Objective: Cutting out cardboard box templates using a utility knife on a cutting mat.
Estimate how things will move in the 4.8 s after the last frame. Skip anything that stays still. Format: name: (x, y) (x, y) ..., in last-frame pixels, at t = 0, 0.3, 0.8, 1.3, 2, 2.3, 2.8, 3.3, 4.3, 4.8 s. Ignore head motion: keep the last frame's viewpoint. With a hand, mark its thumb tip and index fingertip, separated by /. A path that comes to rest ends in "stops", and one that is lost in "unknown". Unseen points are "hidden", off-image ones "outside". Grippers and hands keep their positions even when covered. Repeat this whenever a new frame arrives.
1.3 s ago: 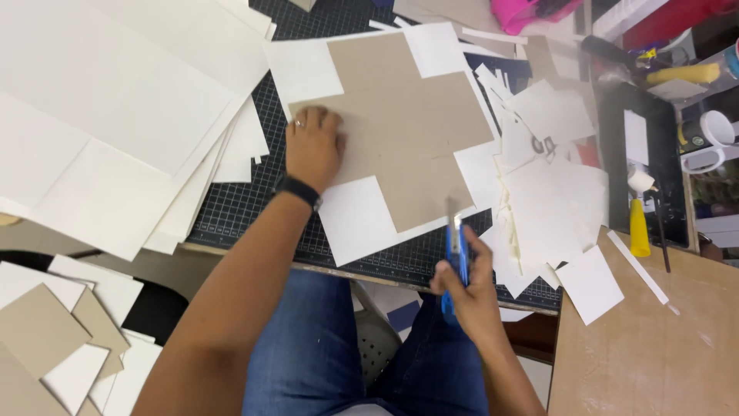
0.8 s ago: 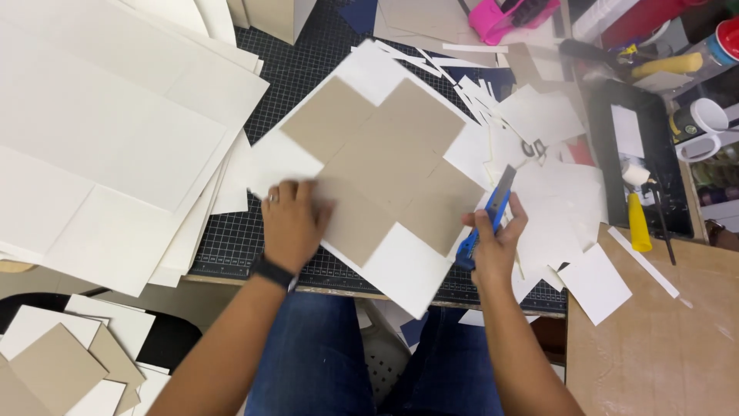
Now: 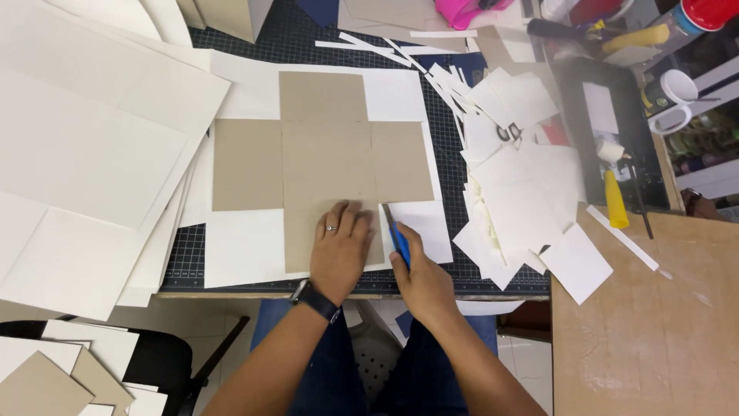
blue utility knife: (397, 237) (395, 235) (389, 233) (391, 266) (406, 311) (417, 273) (484, 264) (453, 189) (436, 173) (440, 201)
cross-shaped cardboard template on white sheet: (326, 165) (326, 165) (326, 165) (326, 165) (326, 165) (326, 165) (326, 169) (320, 189) stops
square white paper offcut: (417, 232) (417, 232) (417, 232) (417, 232) (417, 232) (418, 236) (525, 215) stops
left hand: (372, 234)/(369, 215) (373, 234)/(369, 217) (377, 231)/(372, 214) (373, 235)/(369, 218) (370, 233)/(367, 218) (371, 234)/(369, 219) (405, 179)/(406, 162) (413, 173)/(408, 149) (419, 196)/(414, 172) (418, 196)/(414, 172)
right hand: (394, 256)/(399, 228) (392, 256)/(397, 227) (390, 252)/(391, 227) (391, 290)/(392, 260) (405, 331)/(402, 295) (416, 298)/(415, 264) (472, 278)/(485, 243) (447, 204)/(453, 169) (434, 188)/(434, 167) (441, 219)/(440, 195)

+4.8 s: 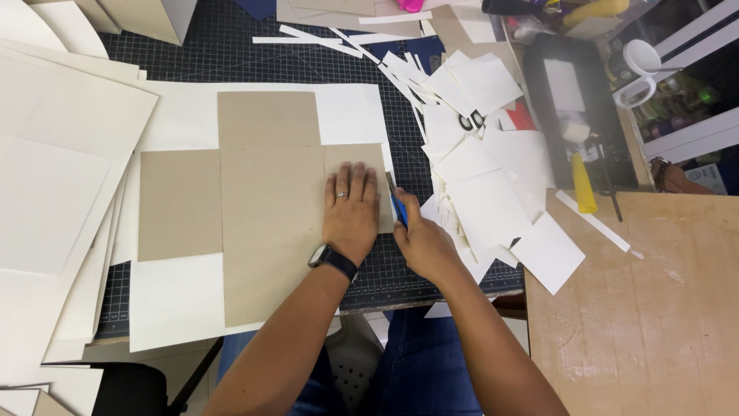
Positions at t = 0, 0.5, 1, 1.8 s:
blue utility knife: (398, 205) (405, 241) (411, 272) (424, 230)
thin white paper strip: hidden (392, 184) (392, 184) (403, 172)
left hand: (378, 198)/(372, 173) (378, 197)/(372, 172) (378, 196)/(372, 173) (274, 289)/(264, 262)
right hand: (400, 225)/(398, 197) (406, 263)/(404, 231) (410, 291)/(409, 257) (422, 248)/(424, 215)

